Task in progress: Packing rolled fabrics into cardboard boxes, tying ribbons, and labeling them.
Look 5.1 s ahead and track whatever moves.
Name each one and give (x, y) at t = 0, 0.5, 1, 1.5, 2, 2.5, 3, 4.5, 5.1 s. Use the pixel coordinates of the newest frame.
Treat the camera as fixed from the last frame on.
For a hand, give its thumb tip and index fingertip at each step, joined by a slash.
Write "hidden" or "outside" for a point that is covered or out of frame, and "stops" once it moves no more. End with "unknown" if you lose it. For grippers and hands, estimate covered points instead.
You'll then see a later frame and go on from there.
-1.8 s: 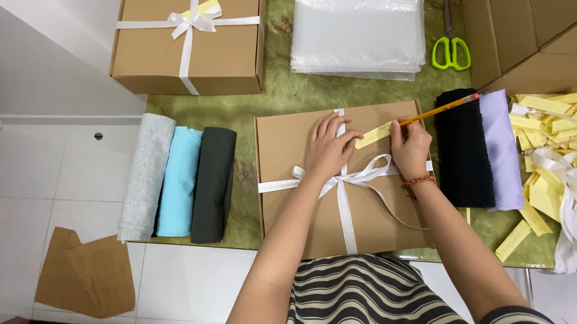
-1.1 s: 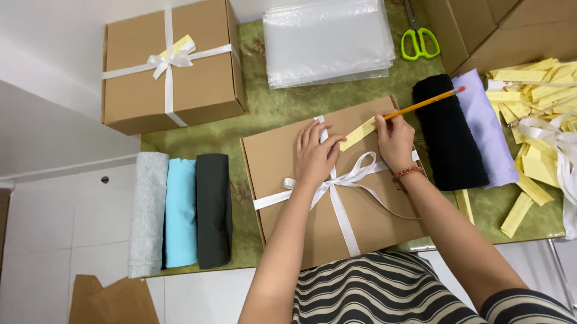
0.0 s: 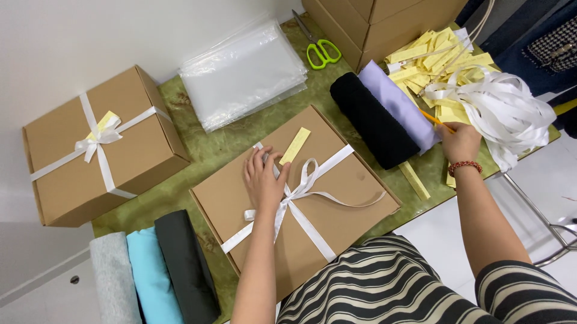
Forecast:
orange pencil: (435, 121) (437, 133) (440, 146) stops
yellow paper label: (295, 146) (296, 148) (295, 150) (293, 145) (297, 139) (290, 175) (285, 180) stops
left hand: (287, 163)/(281, 158) (287, 164)/(282, 159) (287, 166)/(281, 159) (274, 160)/(266, 153) (263, 164)/(260, 155) (278, 169)/(266, 155) (283, 187)/(265, 163) (280, 200)/(259, 168) (209, 234)/(199, 228)
right hand: (439, 127)/(438, 128) (426, 126)/(423, 119) (314, 134)/(315, 123) (311, 136)/(313, 131) (313, 128)/(315, 123) (301, 162)/(299, 154) (297, 167)/(298, 158) (307, 168)/(316, 142) (367, 156)/(364, 153)

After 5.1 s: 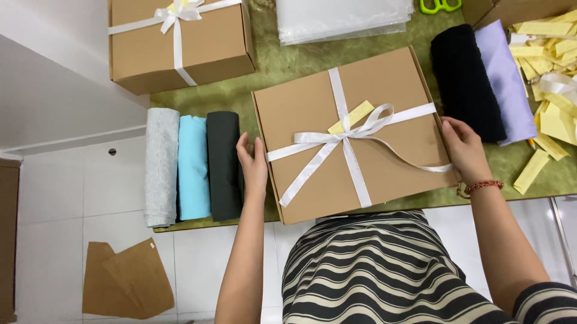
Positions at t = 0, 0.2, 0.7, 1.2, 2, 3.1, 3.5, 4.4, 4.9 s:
cardboard box with long-tailed white bow: (348, 135) (345, 137) (347, 132) (320, 71) outside outside stops
left hand: (257, 142)/(247, 134) (250, 153)/(260, 147) (252, 161)/(266, 161) (199, 138)/(219, 127) (98, 81)/(132, 86) (259, 125)/(237, 102) (281, 152)/(273, 134) (309, 142)/(293, 130) (341, 62)/(334, 48)
right hand: (443, 124)/(439, 121) (446, 141)/(431, 145) (436, 149)/(428, 150) (434, 87)/(419, 87) outside (294, 107)/(299, 86) (319, 140)/(318, 122) (378, 108)/(384, 86) (384, 63)/(392, 47)

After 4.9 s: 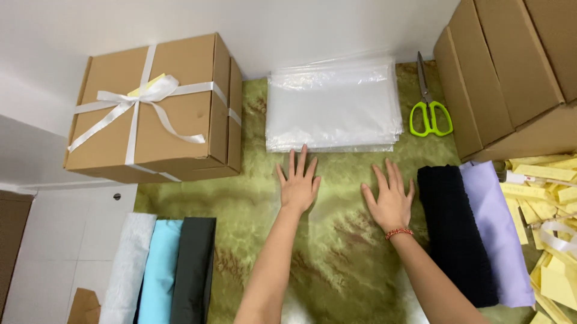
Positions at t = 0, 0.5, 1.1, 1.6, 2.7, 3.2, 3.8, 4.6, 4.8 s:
clear plastic bag: (333, 106) (333, 102) (334, 121) (331, 118) (331, 115) (334, 118) (329, 202) (315, 219) (314, 225)
left hand: (319, 176)/(315, 159) (323, 143)/(324, 125) (332, 174)/(339, 158) (325, 160)/(329, 142) (316, 142)/(321, 130) (310, 120)/(311, 120) (271, 134)/(277, 127) (321, 271)/(298, 241) (319, 275)/(300, 249)
right hand: (363, 184)/(373, 166) (399, 157)/(405, 145) (379, 147)/(374, 147) (370, 155)/(366, 156) (369, 145)/(368, 142) (367, 141)/(365, 147) (389, 236)/(384, 241) (399, 273)/(394, 276) (417, 283)/(404, 281)

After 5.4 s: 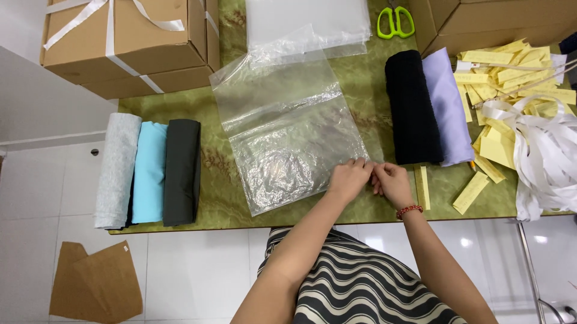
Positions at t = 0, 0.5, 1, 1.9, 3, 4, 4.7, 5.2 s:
clear plastic bag: (288, 126) (288, 123) (281, 122) (283, 117) (311, 105) (304, 84) (304, 91) (308, 98)
dark gray fabric roll: (181, 172) (181, 172) (181, 172) (181, 172) (181, 172) (181, 172) (187, 168) (205, 168)
left hand: (367, 173)/(368, 167) (349, 172)/(347, 174) (242, 202)/(238, 205) (274, 181)/(273, 170) (309, 135)/(315, 112) (303, 126)/(302, 100) (191, 169)/(173, 160) (199, 173)/(188, 181)
right hand: (375, 167)/(371, 177) (372, 161)/(369, 172) (362, 145)/(366, 151) (366, 137)/(364, 150) (289, 97)/(291, 71) (285, 114)/(281, 68) (319, 151)/(311, 137) (321, 158)/(312, 144)

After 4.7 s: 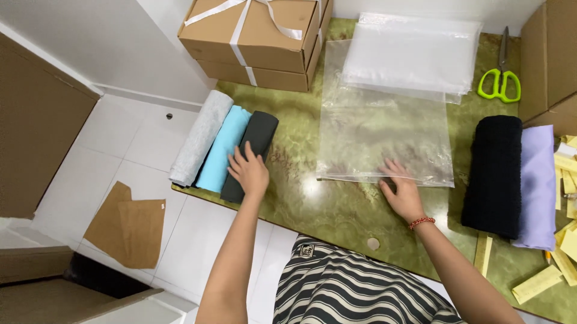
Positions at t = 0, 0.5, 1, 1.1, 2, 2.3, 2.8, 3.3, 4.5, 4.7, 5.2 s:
clear plastic bag: (386, 121) (387, 130) (387, 130) (387, 130) (385, 129) (385, 129) (388, 128) (392, 127) (399, 125) (393, 126) (391, 129)
dark gray fabric roll: (250, 155) (261, 163) (293, 165) (314, 163) (440, 201) (433, 207) (409, 211) (409, 213) (405, 160) (399, 154) (397, 154)
left hand: (258, 157)/(246, 144) (261, 163)/(247, 166) (303, 169)/(287, 163) (324, 165)/(309, 160) (351, 197)/(353, 177) (340, 190)/(342, 182) (339, 176)/(350, 169) (342, 186)/(358, 170) (344, 178)/(345, 171) (351, 190)/(352, 183) (347, 175)/(326, 166)
right hand: (380, 182)/(377, 167) (379, 189)/(375, 173) (387, 189)/(383, 190) (393, 178)/(381, 178) (428, 188)/(451, 175) (432, 192)/(447, 187) (401, 205)/(413, 189) (407, 192)/(413, 191) (413, 157)/(412, 164) (404, 152)/(405, 164) (403, 161)/(404, 142)

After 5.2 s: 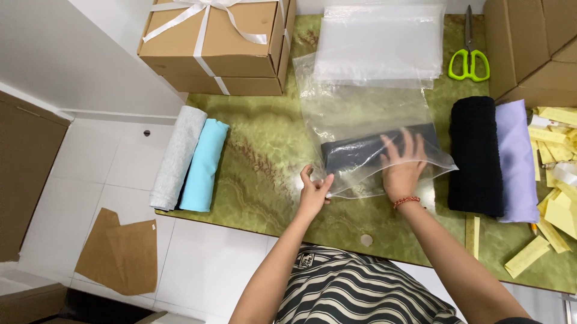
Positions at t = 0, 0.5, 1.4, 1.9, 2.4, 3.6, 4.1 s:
clear plastic bag: (370, 124) (366, 131) (359, 130) (370, 157) (365, 166) (364, 145) (367, 154)
dark gray fabric roll: (379, 149) (376, 157) (351, 113) (371, 133) (363, 147) (330, 90) (336, 90)
left hand: (332, 176)/(311, 169) (332, 194)/(307, 172) (330, 199)/(315, 179) (329, 219)/(321, 198) (319, 182)/(310, 176) (318, 184)/(312, 191) (322, 195)/(313, 201)
right hand: (385, 155)/(383, 136) (366, 182)/(361, 161) (360, 141)/(367, 114) (401, 202)/(416, 170) (357, 184)/(359, 161) (324, 121)/(316, 109) (337, 126)/(329, 105)

